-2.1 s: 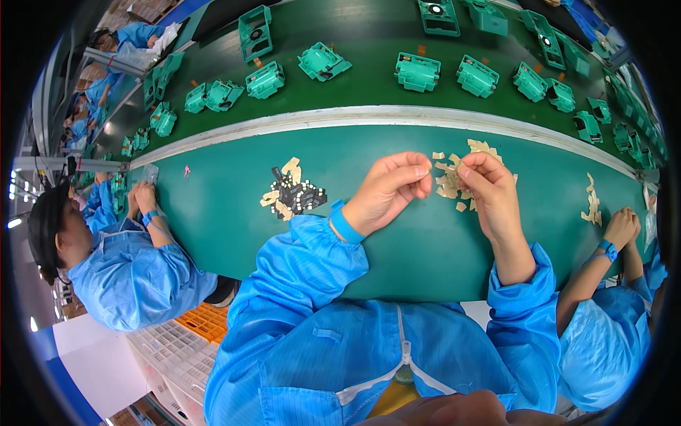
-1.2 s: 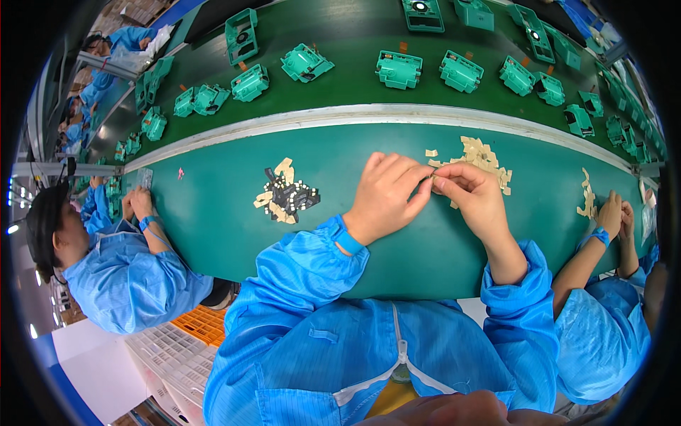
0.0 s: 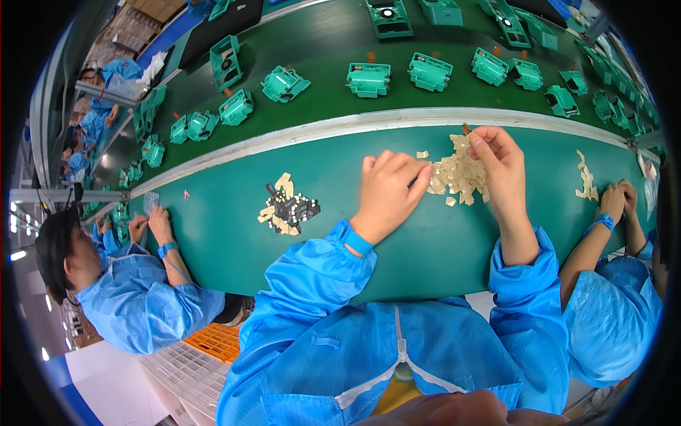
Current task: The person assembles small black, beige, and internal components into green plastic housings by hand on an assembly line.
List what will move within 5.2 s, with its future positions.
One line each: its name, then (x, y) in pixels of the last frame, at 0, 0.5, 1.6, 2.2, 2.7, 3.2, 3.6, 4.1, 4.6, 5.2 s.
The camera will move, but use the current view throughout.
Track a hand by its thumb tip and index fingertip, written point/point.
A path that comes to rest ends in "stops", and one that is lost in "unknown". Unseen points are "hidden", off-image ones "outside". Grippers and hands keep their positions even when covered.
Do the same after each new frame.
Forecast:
small black adhesive flex strip: (467, 131) (458, 143) (447, 173) (455, 181) (457, 168) (466, 173) (471, 174) (476, 182) (463, 173) (444, 162)
green plastic housing: (603, 106) (603, 106) (603, 106) (603, 106) (603, 106) (603, 106) (603, 106) (603, 106) (603, 109) (468, 230)
left hand: (422, 172)/(423, 169) (431, 173)/(432, 168) (440, 178)/(441, 176) (446, 181)/(448, 178) (449, 176)/(451, 173) (456, 184)/(465, 178) (461, 188)/(473, 180) (472, 191)/(479, 174) (479, 187)/(488, 171) (432, 157)/(421, 135)
right hand: (473, 137)/(470, 135) (466, 146)/(463, 137) (452, 180)/(457, 174) (462, 183)/(463, 177) (488, 162)/(493, 161) (471, 166)/(476, 173) (476, 171)/(477, 181) (555, 91)/(560, 82) (601, 106)/(618, 108) (468, 213)/(452, 164)

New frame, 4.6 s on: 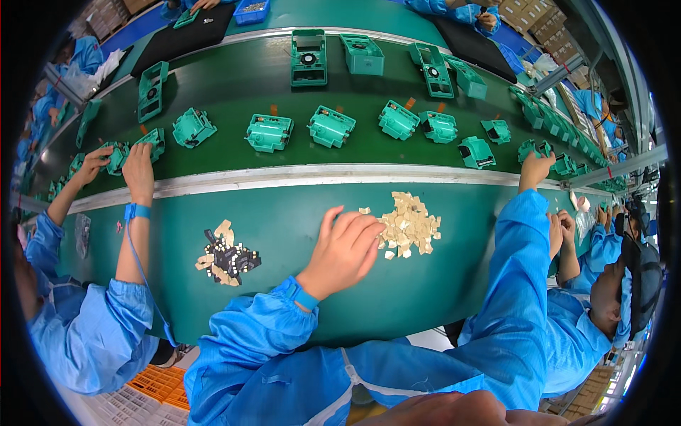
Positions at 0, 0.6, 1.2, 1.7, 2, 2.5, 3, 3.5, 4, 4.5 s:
small black adhesive flex strip: (353, 232) (331, 223) (391, 247) (378, 270) (370, 316) (372, 311) (369, 312) (368, 311) stops
green plastic housing: (530, 151) (354, 291) (338, 288) (333, 303) stops
left hand: (372, 243)/(381, 228) (316, 221)/(306, 200) (326, 304)/(315, 276) (340, 317)/(326, 282) (346, 322)/(340, 292) (346, 322)/(343, 294) (345, 320)/(343, 295) (344, 319)/(341, 295) stops
right hand: (528, 149)/(548, 149) (355, 272)/(345, 221) (379, 291)/(393, 251) (374, 304)/(380, 274) (372, 312)/(381, 313) (367, 316)/(381, 312) (363, 318)/(377, 312) (361, 316)/(373, 311) stops

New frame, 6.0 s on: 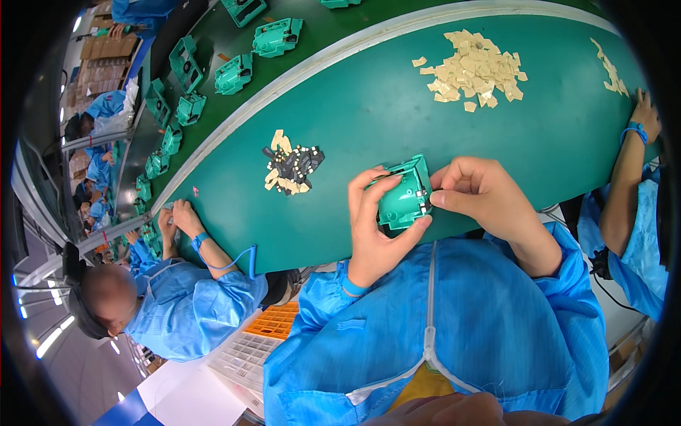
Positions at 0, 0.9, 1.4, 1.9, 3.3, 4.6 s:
small black adhesive flex strip: (428, 200) (427, 214) (425, 216) (424, 218) (421, 211) (435, 234)
green plastic housing: (404, 194) (417, 197) (415, 197) (412, 202) (407, 210) (426, 229)
left hand: (425, 218)/(399, 178) (417, 229)/(400, 178) (419, 227)/(399, 182) (421, 228)/(397, 185) (422, 232)/(398, 171) (423, 244)/(417, 191)
right hand: (435, 192)/(445, 193) (437, 213)/(446, 211) (435, 216)/(446, 213) (435, 217)/(444, 215) (442, 194)/(448, 175) (436, 237)/(459, 191)

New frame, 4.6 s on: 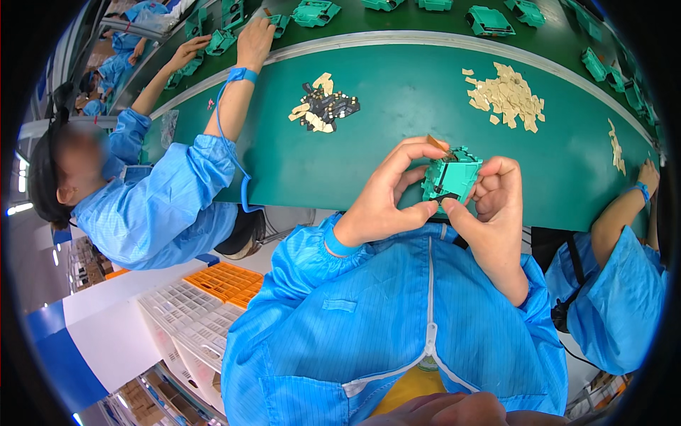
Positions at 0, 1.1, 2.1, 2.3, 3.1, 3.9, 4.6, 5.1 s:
green plastic housing: (451, 177) (462, 125) (547, 30) stops
small black adhesive flex strip: hidden hidden hidden hidden (321, 82) (473, 97) (469, 108) (491, 93)
left hand: (430, 209)/(445, 153) (450, 172)/(445, 115) (316, 87)/(314, 85) (330, 82)/(321, 82) (317, 80)/(315, 79) (475, 106)/(475, 85) (464, 104)/(461, 88) (466, 98)/(465, 89)
right hand: (446, 202)/(478, 166) (486, 142)/(495, 113) (499, 95)/(496, 88) (505, 94)/(503, 89) (504, 96)/(503, 93) (477, 102)/(479, 102) (471, 116)/(468, 116) (497, 101)/(493, 98)

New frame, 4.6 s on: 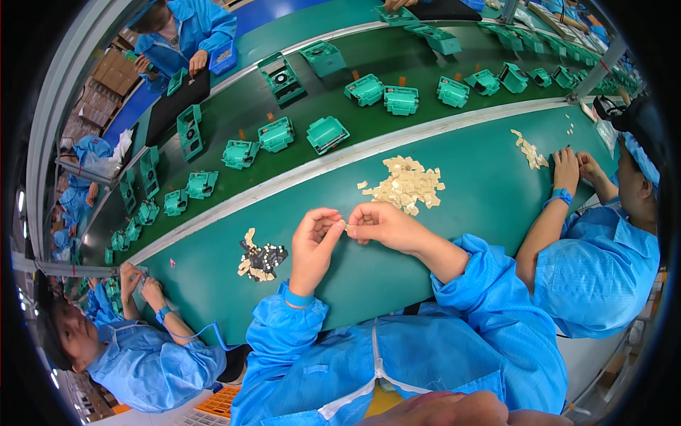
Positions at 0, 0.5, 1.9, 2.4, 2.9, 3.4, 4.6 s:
small black adhesive flex strip: (347, 226) (363, 201) (364, 219) (369, 218) (377, 216) (382, 207) (418, 179)
left hand: (342, 224)/(336, 211) (342, 219)/(338, 212) (359, 224)/(361, 220) (365, 224)/(364, 222) (368, 222)/(367, 222) (369, 214)/(368, 216) (410, 185)/(410, 177)
right hand: (350, 233)/(349, 232) (369, 206)/(367, 204) (371, 225)/(373, 221) (375, 223)/(379, 220) (384, 223)/(384, 217) (395, 205)/(389, 205) (423, 176)/(421, 172)

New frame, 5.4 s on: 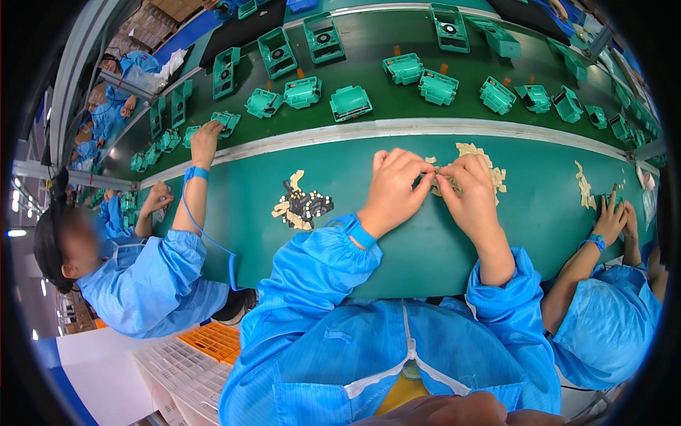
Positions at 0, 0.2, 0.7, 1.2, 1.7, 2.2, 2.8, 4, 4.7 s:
small black adhesive flex strip: (436, 171) (440, 171) (446, 170) (451, 170) (449, 168) (466, 175) hidden (493, 200) (458, 264)
green plastic housing: (567, 105) (567, 105) (567, 105) (567, 105) (567, 105) (567, 105) (567, 105) (438, 221) (420, 252)
left hand: (428, 176)/(428, 172) (431, 177)/(433, 174) (440, 180)/(441, 176) (445, 179)/(445, 177) (443, 175)/(444, 172) (456, 184)/(462, 176) (462, 198)/(469, 188) (423, 253)/(411, 222) (424, 269)/(415, 231)
right hand: (442, 179)/(445, 173) (445, 179)/(447, 173) (452, 177)/(452, 174) (457, 177)/(457, 175) (483, 163)/(486, 165) (475, 161)/(472, 171) (527, 139)/(520, 140) (458, 250)/(492, 207) (455, 265)/(467, 265)

